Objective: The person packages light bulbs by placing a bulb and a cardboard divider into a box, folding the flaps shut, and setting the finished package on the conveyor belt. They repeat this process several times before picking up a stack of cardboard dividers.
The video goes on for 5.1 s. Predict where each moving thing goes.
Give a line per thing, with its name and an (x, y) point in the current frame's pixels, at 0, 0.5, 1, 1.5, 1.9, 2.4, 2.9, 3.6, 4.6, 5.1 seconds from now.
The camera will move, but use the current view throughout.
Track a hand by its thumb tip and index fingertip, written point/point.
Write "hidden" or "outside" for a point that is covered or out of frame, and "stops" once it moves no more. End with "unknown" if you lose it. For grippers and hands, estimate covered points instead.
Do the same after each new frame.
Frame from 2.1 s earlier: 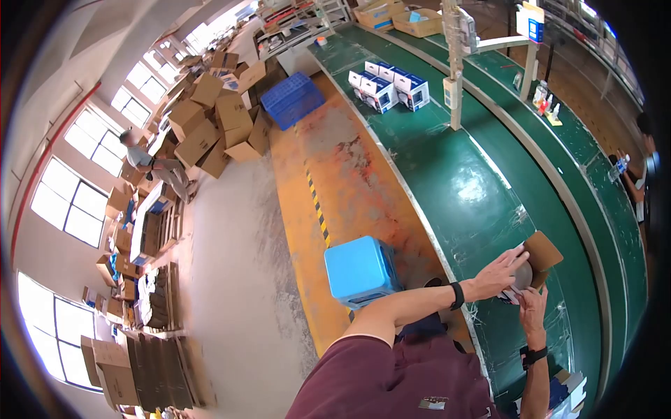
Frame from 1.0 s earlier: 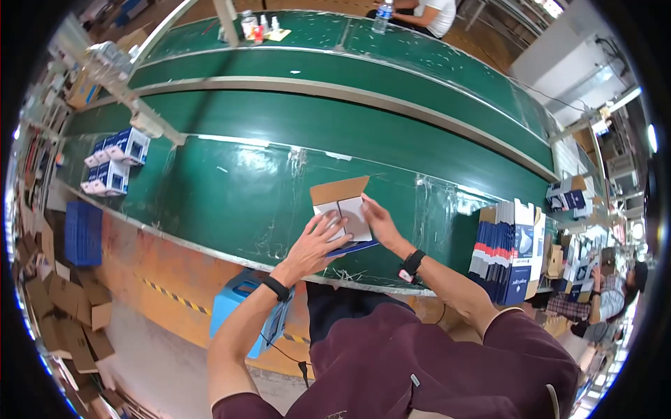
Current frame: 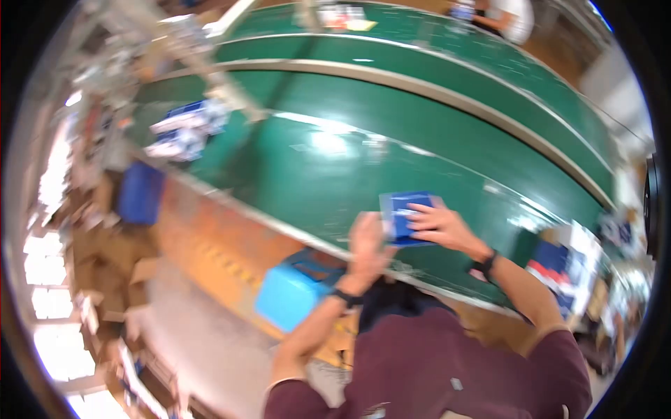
blue and white light bulb box: (407, 218) (410, 219) (408, 215) (403, 212) (406, 214) (403, 211) (408, 211) (341, 201) (205, 141) (202, 143)
blue and white light bulb box: (605, 211) (605, 211) (605, 211) (605, 211) (605, 211) (605, 211) (605, 211) (605, 211) (605, 211) (595, 195)
left hand: (395, 245)/(390, 221) (402, 250)/(405, 233) (392, 221)/(371, 210) (398, 213)/(385, 199) (409, 227)/(405, 225) (396, 206)/(385, 199) (382, 183)/(376, 192) (351, 194)/(316, 180) (197, 134)/(191, 122) unknown
right hand: (419, 237)/(413, 230) (431, 253)/(423, 236) (418, 219)/(428, 195) (416, 204)/(425, 186) (412, 221)/(421, 223) (411, 212)/(430, 188) (409, 209)/(421, 192) (371, 192)/(358, 188) (410, 193)/(408, 196) unknown

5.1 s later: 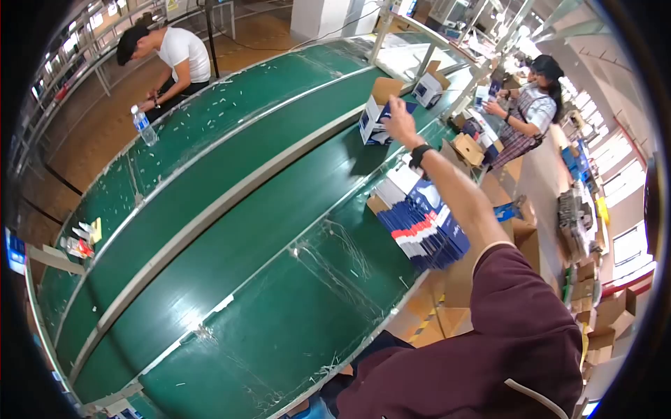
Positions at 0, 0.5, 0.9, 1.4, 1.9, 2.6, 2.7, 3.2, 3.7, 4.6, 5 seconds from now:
blue and white light bulb box: (377, 130) (345, 147) (287, 373) (315, 388) (295, 371) (297, 361) (293, 364) (307, 376) (301, 362) (315, 363) (311, 361)

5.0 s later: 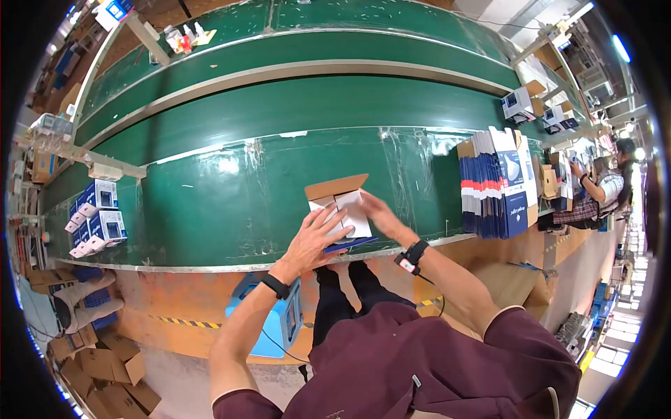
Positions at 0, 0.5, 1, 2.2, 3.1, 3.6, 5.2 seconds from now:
blue and white light bulb box: (343, 218) (336, 225) (340, 231) (346, 219) (345, 221) (222, 234) hidden
blue and white light bulb box: (521, 104) (521, 104) (521, 104) (521, 104) (521, 104) (521, 104) (512, 83)
left hand: (343, 251)/(353, 228) (336, 250)/(343, 228) (324, 257)/(325, 231) (316, 203)/(301, 200) (315, 210)/(303, 204) (238, 210)/(206, 206) (281, 254)/(270, 242)
right hand: (362, 196)/(354, 185) (345, 252)/(326, 218) (346, 244)/(333, 234) (347, 216)/(359, 193) (346, 224)/(352, 200) (269, 217)/(268, 221) (499, 104)/(495, 105)

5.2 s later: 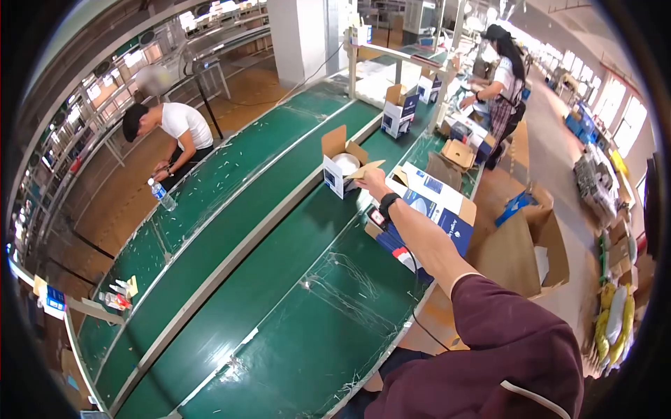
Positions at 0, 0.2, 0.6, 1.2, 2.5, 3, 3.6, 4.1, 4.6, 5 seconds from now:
blue and white light bulb box: (344, 171) (347, 178) (312, 316) (315, 382) (351, 360) (350, 355) (342, 353) (342, 353) (333, 355) (334, 356)
left hand: (313, 416)/(300, 413) (317, 380)/(303, 374) (307, 335)/(272, 334) (287, 363)/(284, 348) (334, 343)/(331, 338) (249, 353)/(229, 341) (340, 364)/(331, 342) (339, 363)/(333, 360) (339, 368)/(337, 365) (342, 375)/(341, 366)
right hand: (362, 168)/(360, 171) (360, 195)/(355, 196) (366, 307)/(358, 310) (334, 377)/(323, 361) (343, 359)/(334, 329) (330, 345)/(320, 329) (342, 354)/(335, 344) (352, 360)/(353, 355) (360, 339)/(352, 317) (338, 346)/(331, 325)

